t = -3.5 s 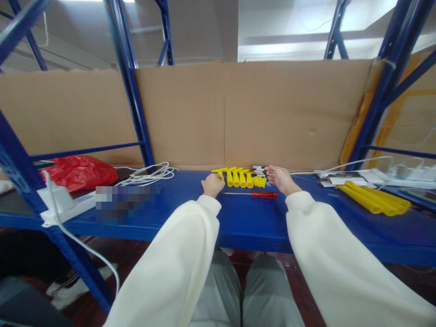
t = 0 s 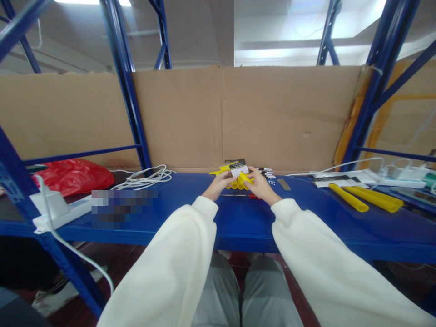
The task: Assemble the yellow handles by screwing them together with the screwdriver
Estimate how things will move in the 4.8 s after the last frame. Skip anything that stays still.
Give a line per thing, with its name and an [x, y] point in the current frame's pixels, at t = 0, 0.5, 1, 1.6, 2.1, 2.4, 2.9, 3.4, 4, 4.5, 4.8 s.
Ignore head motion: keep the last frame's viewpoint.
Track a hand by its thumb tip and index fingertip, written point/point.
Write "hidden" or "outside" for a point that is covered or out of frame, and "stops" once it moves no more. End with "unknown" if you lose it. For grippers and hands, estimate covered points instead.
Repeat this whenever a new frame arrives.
yellow T-shaped scraper handle: [244, 178] [244, 185] [246, 186] [239, 182] [224, 171] [214, 171] [214, 180] [216, 186] [219, 183] stops
black and white packaging card: [237, 168] [237, 172] [240, 173] [236, 174] [236, 177] [238, 178] [244, 181] [245, 176] [262, 159] [256, 164] [257, 166]
left hand: [238, 177]/[238, 171] [243, 181]/[241, 177] [239, 175]/[238, 176] [218, 160]/[232, 165] [207, 160]/[223, 164] [206, 161]/[211, 163] [215, 169]/[208, 167] [218, 175]/[208, 167] [223, 175]/[215, 167] [225, 175]/[219, 167] [227, 177]/[225, 170]
right hand: [243, 182]/[244, 167] [242, 179]/[242, 168] [248, 175]/[247, 176] [246, 174]/[248, 178] [243, 171]/[251, 179] [244, 170]/[248, 178] [250, 173]/[252, 176] [252, 169]/[257, 170] [271, 159]/[274, 158] [262, 163]/[263, 163] [265, 166]/[265, 163]

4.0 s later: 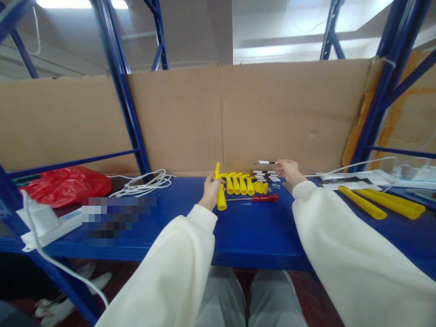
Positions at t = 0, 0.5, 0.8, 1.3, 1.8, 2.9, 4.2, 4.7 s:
yellow T-shaped scraper handle: [220, 191] [223, 192] [224, 193] [216, 198] stops
red-handled screwdriver: [256, 198] [256, 198] [256, 198] [256, 200] [259, 196] [266, 186] stops
left hand: [225, 181]/[216, 172] [227, 181]/[220, 172] [229, 183]/[227, 175] [225, 187]/[224, 187] [221, 188]/[221, 187] [223, 190]/[224, 188] [224, 190]/[224, 190] [224, 191]/[227, 190]
right hand: [275, 162]/[279, 161] [266, 166]/[267, 166] [269, 169]/[269, 166] [259, 197]/[259, 200] [263, 198]/[260, 197] [269, 190]/[267, 189] [270, 190]/[267, 187] [272, 188]/[269, 185]

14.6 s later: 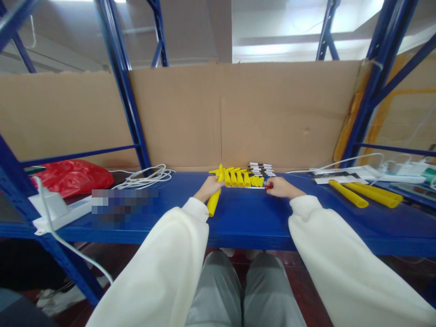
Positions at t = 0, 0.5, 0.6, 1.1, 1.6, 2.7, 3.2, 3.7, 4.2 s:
yellow T-shaped scraper handle: [216, 193] [220, 195] [222, 195] [229, 194] [229, 196] [226, 196] [233, 193] [260, 186] hidden
red-handled screwdriver: [266, 187] [260, 193] [259, 193] [261, 197] stops
small silver screw: hidden hidden hidden [244, 183] [246, 183] [275, 179] [275, 177] hidden hidden
left hand: [223, 185]/[225, 186] [228, 187]/[232, 187] [231, 188]/[234, 187] [238, 192]/[240, 191] [238, 193]/[238, 192] [235, 192]/[235, 191] [246, 184]/[245, 186] [265, 177]/[270, 179] unknown
right hand: [269, 190]/[266, 191] [261, 191]/[256, 191] [257, 190]/[252, 189] [245, 183]/[243, 184] [247, 185]/[244, 186] [275, 180]/[273, 181] [276, 177]/[272, 180] [277, 182]/[272, 184] [272, 185]/[266, 187]

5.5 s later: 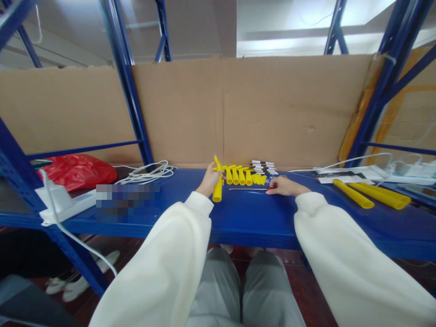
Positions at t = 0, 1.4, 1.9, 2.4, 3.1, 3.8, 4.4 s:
red-handled screwdriver: [268, 190] [264, 180] [262, 178] stops
left hand: [224, 171]/[218, 161] [225, 181]/[223, 170] [225, 180]/[222, 170] [225, 181]/[222, 170] [226, 178]/[222, 169] [228, 180]/[224, 170] [226, 182]/[224, 171]
right hand: [265, 192]/[272, 191] [263, 182]/[266, 181] [262, 181]/[263, 179] [263, 181]/[264, 179] [262, 180]/[264, 179] [265, 180]/[265, 179] [270, 178]/[268, 177]

